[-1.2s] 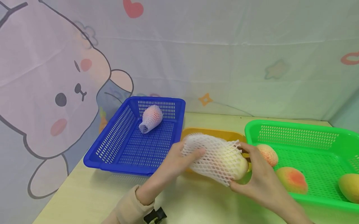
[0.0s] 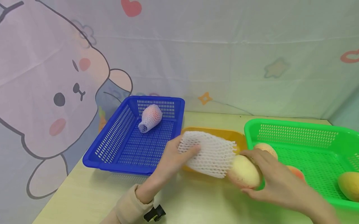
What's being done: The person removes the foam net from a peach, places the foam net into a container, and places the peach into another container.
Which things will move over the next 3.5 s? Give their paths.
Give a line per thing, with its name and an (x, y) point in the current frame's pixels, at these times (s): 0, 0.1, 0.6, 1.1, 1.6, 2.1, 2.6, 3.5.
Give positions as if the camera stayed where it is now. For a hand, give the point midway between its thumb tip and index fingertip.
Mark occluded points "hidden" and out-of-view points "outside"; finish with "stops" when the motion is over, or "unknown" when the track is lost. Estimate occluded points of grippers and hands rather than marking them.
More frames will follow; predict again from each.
pale yellow speckled peach: (243, 172) (246, 172) (257, 167) (266, 165) (275, 164) (282, 161) (290, 160) (306, 160)
white foam net: (208, 154) (208, 154) (210, 152) (213, 144) (219, 144) (223, 143) (227, 144) (231, 147)
left hand: (197, 141) (197, 142) (198, 145) (201, 147) (207, 146) (214, 145) (216, 146) (223, 142)
right hand: (236, 169) (237, 169) (247, 164) (254, 162) (264, 160) (272, 159) (280, 157) (296, 157)

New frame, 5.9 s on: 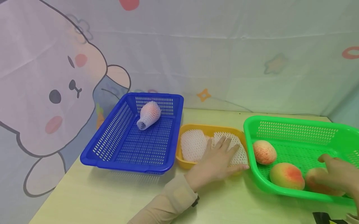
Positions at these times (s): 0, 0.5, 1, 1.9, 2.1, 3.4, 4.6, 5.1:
left hand: (238, 152) (237, 148) (240, 148) (238, 143) (236, 142) (206, 157) (170, 143) (171, 135)

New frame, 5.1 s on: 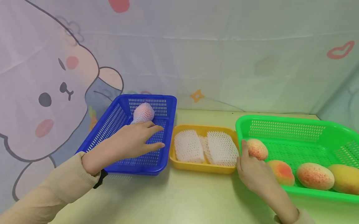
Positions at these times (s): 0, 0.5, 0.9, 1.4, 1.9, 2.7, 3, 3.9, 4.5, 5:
white foam net: (143, 114) (143, 114) (143, 114) (143, 114) (150, 113) (148, 116) stops
left hand: (163, 135) (163, 123) (160, 119) (158, 114) (153, 110) (149, 108) stops

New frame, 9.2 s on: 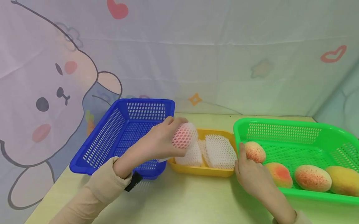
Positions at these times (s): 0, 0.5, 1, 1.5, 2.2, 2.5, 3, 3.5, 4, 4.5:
red speckled peach: (182, 137) (189, 149) (194, 160) (198, 165) (201, 167) (201, 168) (205, 169) (208, 170) (213, 170) (220, 166)
white foam net: (181, 139) (189, 150) (194, 162) (199, 166) (204, 168) (204, 169) (206, 172) (208, 174) (208, 172) (207, 168)
left hand: (185, 135) (193, 145) (198, 155) (201, 160) (203, 162) (204, 161) (207, 162) (210, 164) (210, 163) (206, 157)
right hand: (234, 149) (234, 149) (231, 149) (223, 155) (213, 162) (208, 165) (206, 170) (208, 172) (211, 170) (218, 163)

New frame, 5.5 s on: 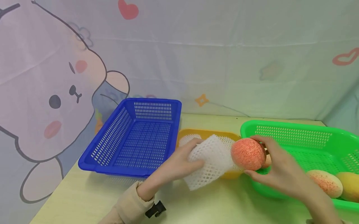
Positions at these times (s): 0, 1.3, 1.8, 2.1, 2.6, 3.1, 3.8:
red speckled peach: (247, 154) (285, 146) (288, 150) (289, 152) (290, 155) (288, 157) hidden
white foam net: (208, 161) (207, 142) (207, 144) (209, 146) (210, 149) (207, 151) hidden
left hand: (204, 150) (195, 129) (198, 132) (202, 135) (207, 143) (206, 149) unknown
right hand: (243, 153) (278, 146) (281, 149) stops

